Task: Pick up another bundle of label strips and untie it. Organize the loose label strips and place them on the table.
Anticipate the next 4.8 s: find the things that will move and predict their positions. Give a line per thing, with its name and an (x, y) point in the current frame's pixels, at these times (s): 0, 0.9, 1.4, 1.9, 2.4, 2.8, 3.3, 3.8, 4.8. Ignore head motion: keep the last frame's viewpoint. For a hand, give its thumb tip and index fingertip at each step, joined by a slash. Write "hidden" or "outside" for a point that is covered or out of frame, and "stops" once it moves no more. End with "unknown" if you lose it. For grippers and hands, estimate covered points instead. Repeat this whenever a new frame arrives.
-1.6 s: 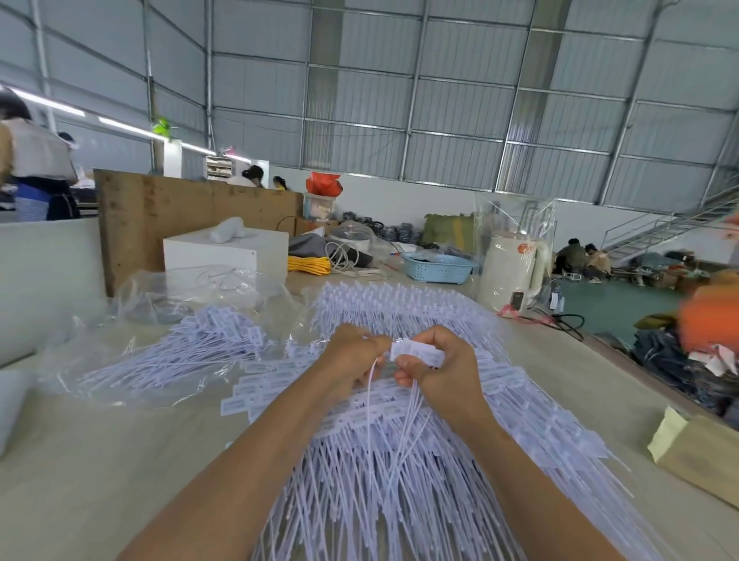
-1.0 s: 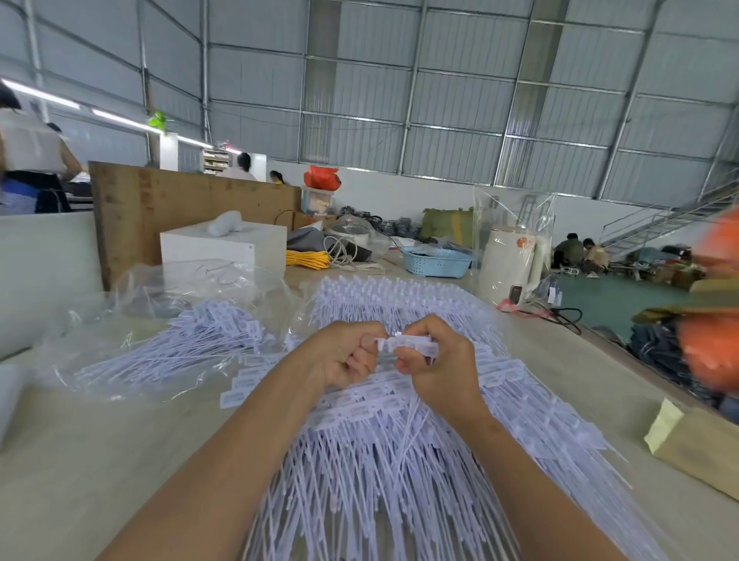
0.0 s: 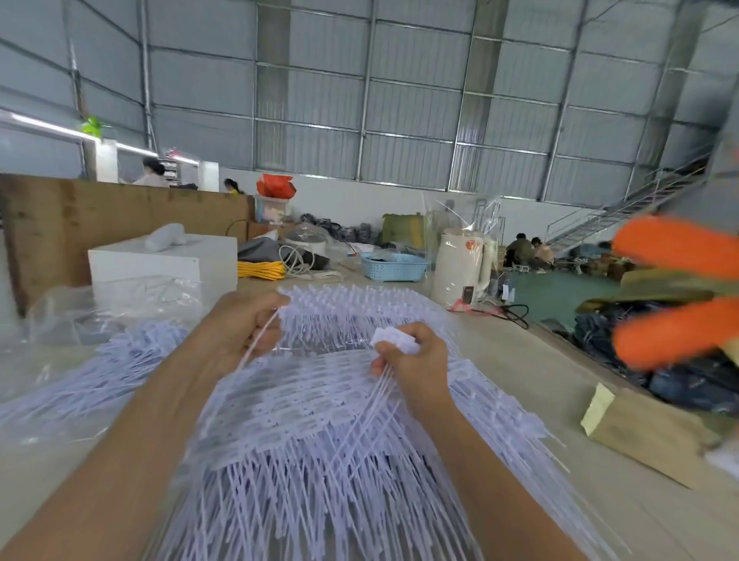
bundle of white label strips: (393, 342) (450, 282) (346, 325) (331, 309) (218, 306) (133, 347) hidden hidden hidden
left hand: (290, 304)/(262, 315) (337, 339)/(332, 350) (342, 322)/(351, 332) (329, 331)/(327, 340) (192, 316)/(205, 337) (65, 349)/(79, 361) (126, 349)/(111, 341) (191, 319)/(171, 305) (396, 386)/(384, 368)
right hand: (386, 346)/(395, 343) (437, 271)/(442, 267) (340, 326)/(336, 325) (319, 289)/(327, 295) (212, 288)/(220, 293) (168, 346)/(180, 321) (171, 368)/(186, 342) (253, 329)/(267, 321) (454, 350)/(456, 357)

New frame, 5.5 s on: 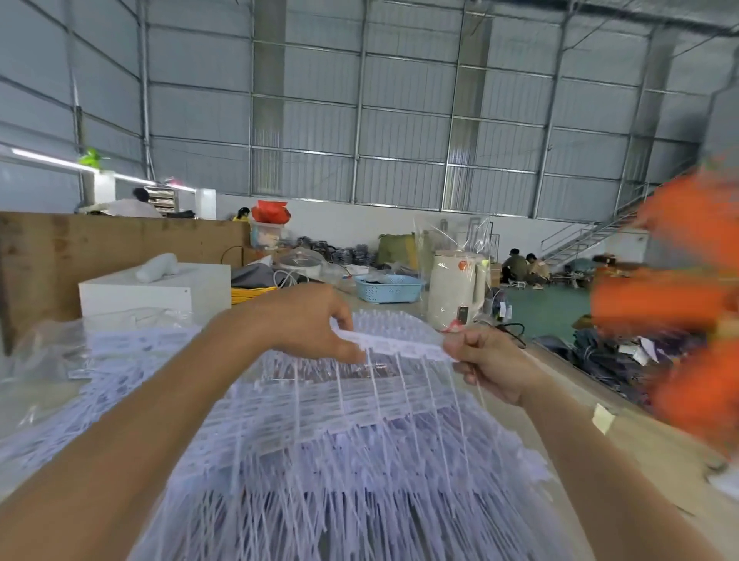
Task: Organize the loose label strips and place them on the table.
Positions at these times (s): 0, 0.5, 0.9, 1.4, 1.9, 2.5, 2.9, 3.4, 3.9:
long row of white label strips: (360, 342) (322, 391) (313, 405) (308, 407) (322, 410) (296, 415) (295, 406) (280, 405) (272, 405)
left hand: (368, 352)/(354, 340) (302, 400)/(264, 399) (275, 412)/(261, 404) (277, 410)/(264, 399) (379, 368)/(380, 377) (400, 382)/(395, 388) (407, 370)/(400, 390) (392, 387)/(394, 386) (384, 376)/(373, 397)
right hand: (442, 350)/(450, 354) (411, 374)/(432, 387) (418, 383)/(437, 398) (411, 399)/(423, 404) (414, 386)/(407, 387) (415, 380)/(415, 393) (464, 339)/(459, 345) (387, 374)/(394, 376) (387, 380)/(388, 383)

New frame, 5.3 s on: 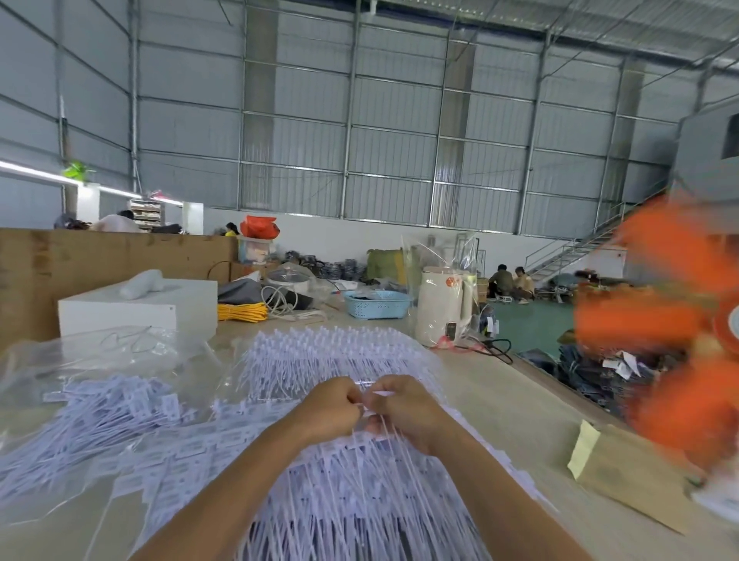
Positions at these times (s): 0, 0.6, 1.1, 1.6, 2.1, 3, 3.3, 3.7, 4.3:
long row of white label strips: (352, 425) (353, 415) (347, 414) (359, 411) (360, 397) (350, 398) (332, 410) (353, 401) (349, 399)
left hand: (356, 407)/(362, 413) (351, 401)/(336, 413) (353, 402)/(338, 410) (338, 418)/(345, 428) (361, 406)/(348, 411) (342, 389)/(326, 406) (343, 392)/(325, 420) (332, 405)/(332, 408) (342, 396)/(331, 409)
right hand: (359, 396)/(366, 401) (364, 401)/(366, 405) (396, 386)/(395, 391) (369, 393)/(372, 398) (360, 393)/(366, 395) (356, 401)/(363, 396) (405, 363)/(407, 375) (354, 394)/(361, 391) (350, 393)/(359, 390)

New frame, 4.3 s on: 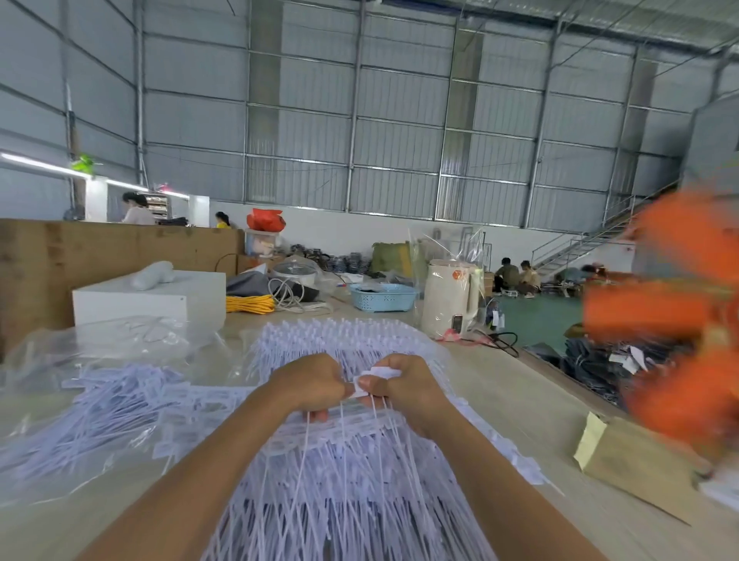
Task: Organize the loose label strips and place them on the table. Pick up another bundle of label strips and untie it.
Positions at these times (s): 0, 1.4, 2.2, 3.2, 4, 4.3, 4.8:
long row of white label strips: (358, 389) (234, 381) (342, 384) (348, 384) (389, 352) (400, 350) (410, 314)
left hand: (351, 385)/(340, 398) (325, 355)/(304, 373) (328, 392)/(314, 408) (319, 388)/(310, 394) (324, 385)/(317, 399) (312, 333)/(316, 334) (353, 347)/(362, 356)
right hand: (359, 382)/(368, 379) (420, 357)/(420, 353) (340, 384)/(359, 377) (348, 388)/(370, 380) (378, 347)/(386, 342) (391, 344)/(395, 342) (404, 304)/(408, 299)

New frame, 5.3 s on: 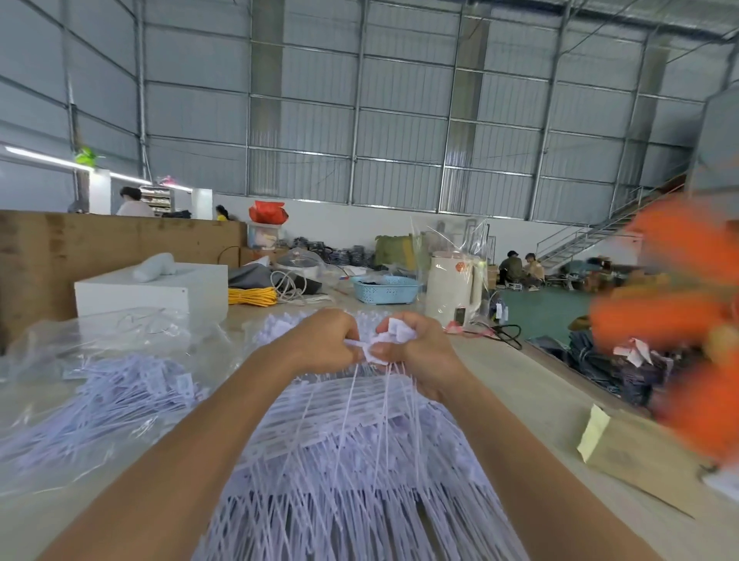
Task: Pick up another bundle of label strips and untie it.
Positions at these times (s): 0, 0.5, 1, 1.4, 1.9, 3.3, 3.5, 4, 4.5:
long row of white label strips: (379, 345) (433, 317) (466, 279) (373, 331) (281, 322) hidden hidden hidden hidden
short row of white label strips: hidden hidden hidden hidden hidden hidden (329, 399) (346, 366) (366, 354)
left hand: (362, 350)/(356, 352) (330, 331)/(325, 338) (372, 366)/(376, 378) (384, 347)/(378, 363) (290, 354)/(293, 356) (232, 361)/(224, 370) (326, 437)/(305, 418) (344, 372)/(334, 360) (366, 341)/(360, 362)
right hand: (371, 355)/(377, 336) (418, 321)/(423, 298) (450, 251)/(467, 240) (357, 310)/(368, 303) (253, 321)/(265, 332) (284, 352)/(285, 348) (360, 385)/(360, 384) (367, 376)/(374, 376) (369, 357)/(371, 360)

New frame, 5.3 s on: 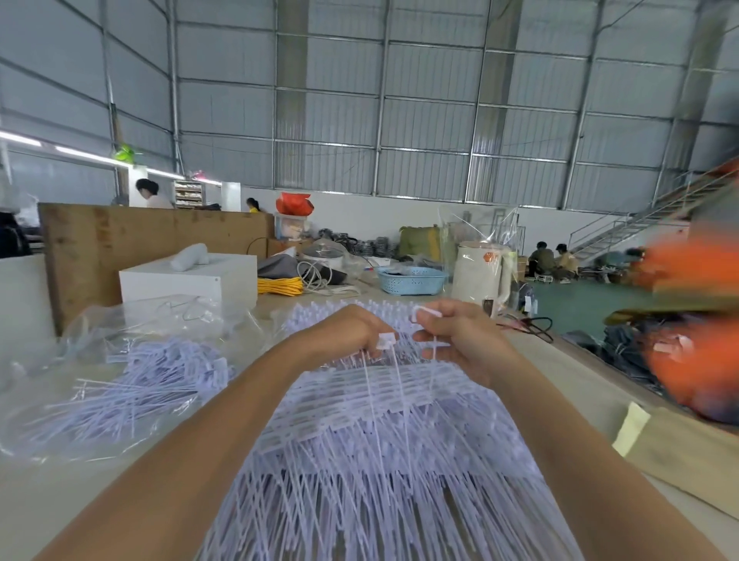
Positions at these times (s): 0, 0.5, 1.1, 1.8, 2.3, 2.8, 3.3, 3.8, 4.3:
short row of white label strips: (391, 344) (394, 344) (385, 341) (392, 335) (394, 325) (286, 326) (185, 376) hidden hidden
left hand: (371, 350)/(396, 338) (382, 342)/(371, 353) (384, 332)/(370, 334) (385, 332)/(394, 333) (373, 327)/(385, 341) (271, 338)/(279, 334) (124, 372)/(138, 377) (213, 388)/(198, 353) (189, 386)/(186, 347)
right hand: (413, 317)/(413, 319) (396, 337)/(392, 333) (403, 340)/(398, 344) (385, 312)/(385, 322) (396, 282)/(397, 279) (293, 304)/(287, 311) (226, 358)/(229, 355) (254, 347)/(254, 338) (299, 358)/(306, 327)

